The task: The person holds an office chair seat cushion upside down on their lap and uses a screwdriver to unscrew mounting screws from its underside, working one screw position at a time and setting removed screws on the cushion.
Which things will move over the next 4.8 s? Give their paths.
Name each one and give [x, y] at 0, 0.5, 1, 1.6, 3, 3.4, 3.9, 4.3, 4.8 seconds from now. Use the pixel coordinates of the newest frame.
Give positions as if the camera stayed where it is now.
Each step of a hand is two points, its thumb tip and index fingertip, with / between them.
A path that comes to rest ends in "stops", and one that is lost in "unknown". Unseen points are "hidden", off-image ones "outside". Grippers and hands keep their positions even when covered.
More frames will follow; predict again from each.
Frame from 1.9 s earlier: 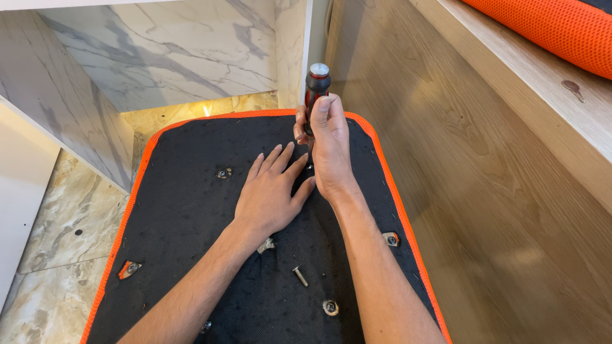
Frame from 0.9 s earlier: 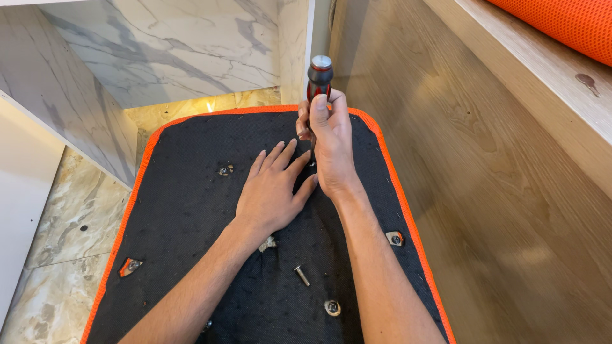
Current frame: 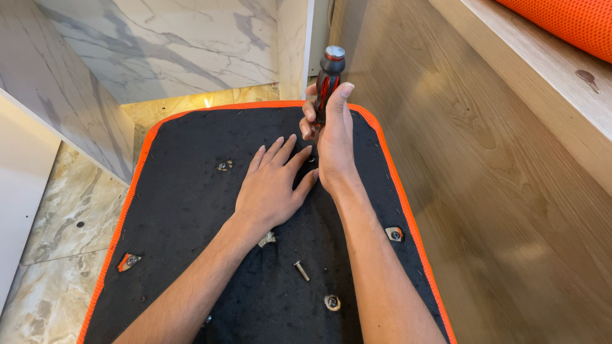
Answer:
red and black screwdriver: [324, 99] [320, 102] [323, 105] [322, 104] [320, 101] [318, 96] [359, 109] [353, 141] [354, 143]
left hand: [315, 175]/[305, 148] [315, 175]/[305, 148] [312, 176]/[300, 147] [313, 174]/[293, 143] [312, 173]/[298, 143] [312, 172]/[302, 144] [310, 172]/[310, 152] [305, 162]/[302, 153] [307, 162]/[299, 145]
right hand: [349, 86]/[311, 101] [344, 90]/[313, 107] [354, 87]/[310, 105] [352, 87]/[311, 104] [346, 89]/[314, 102] [336, 88]/[311, 101] [387, 98]/[352, 97] [369, 118]/[348, 123] [367, 117]/[348, 125]

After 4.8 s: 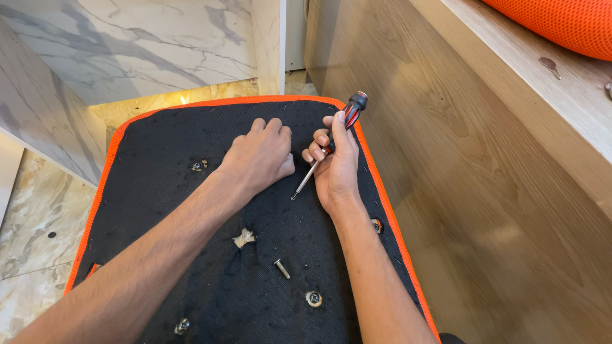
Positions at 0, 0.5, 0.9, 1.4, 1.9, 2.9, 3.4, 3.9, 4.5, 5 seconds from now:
red and black screwdriver: [333, 140] [337, 141] [335, 141] [334, 141] [318, 125] [199, 85] [186, 84] [193, 81] [190, 83] [189, 89]
silver screw with washer: [286, 150] [286, 145] [282, 172] [282, 176] [285, 168] stops
silver screw with washer: [197, 166] [197, 166] [197, 166] [197, 166] [197, 166] [197, 166] [196, 148] hidden hidden hidden
left hand: [287, 160]/[278, 143] [292, 150]/[286, 138] [286, 180]/[287, 171] [284, 182]/[283, 170] [215, 200]/[199, 168] [201, 182]/[195, 158] [206, 158]/[198, 150] stops
right hand: [345, 113]/[327, 121] [355, 113]/[336, 121] [354, 114]/[333, 121] [356, 114]/[332, 121] [330, 107]/[315, 102] [202, 70]/[183, 55] [188, 65]/[167, 63] [175, 58]/[167, 62] [174, 55]/[170, 85] [167, 66]/[172, 94]

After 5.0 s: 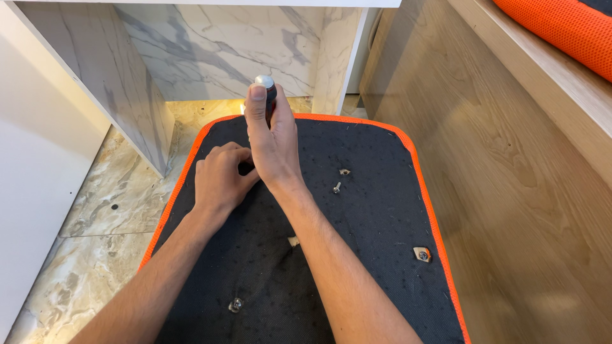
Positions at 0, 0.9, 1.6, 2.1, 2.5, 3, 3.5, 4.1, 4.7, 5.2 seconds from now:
left hand: [264, 170]/[253, 161] [267, 170]/[256, 163] [266, 170]/[257, 165] [262, 179]/[244, 143] [263, 183]/[246, 149] stops
right hand: [258, 90]/[251, 112] [275, 80]/[248, 99] [274, 77]/[252, 89] [265, 62]/[254, 73] [259, 74]/[246, 82] [280, 77]/[255, 95] [285, 83]/[269, 99] [287, 91]/[268, 92] [270, 95]/[263, 96] [276, 94]/[250, 105]

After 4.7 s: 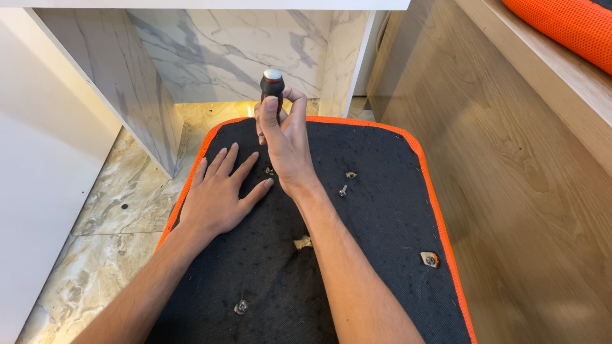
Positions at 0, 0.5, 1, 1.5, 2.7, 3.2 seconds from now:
left hand: [269, 186]/[253, 152] [267, 185]/[266, 162] [267, 186]/[267, 164] [267, 187]/[267, 165] [262, 182]/[239, 146] [262, 182]/[242, 149]
right hand: [278, 99]/[270, 100] [283, 98]/[257, 108] [288, 97]/[269, 102] [299, 97]/[257, 104] [282, 100]/[260, 109] [287, 92]/[256, 104]

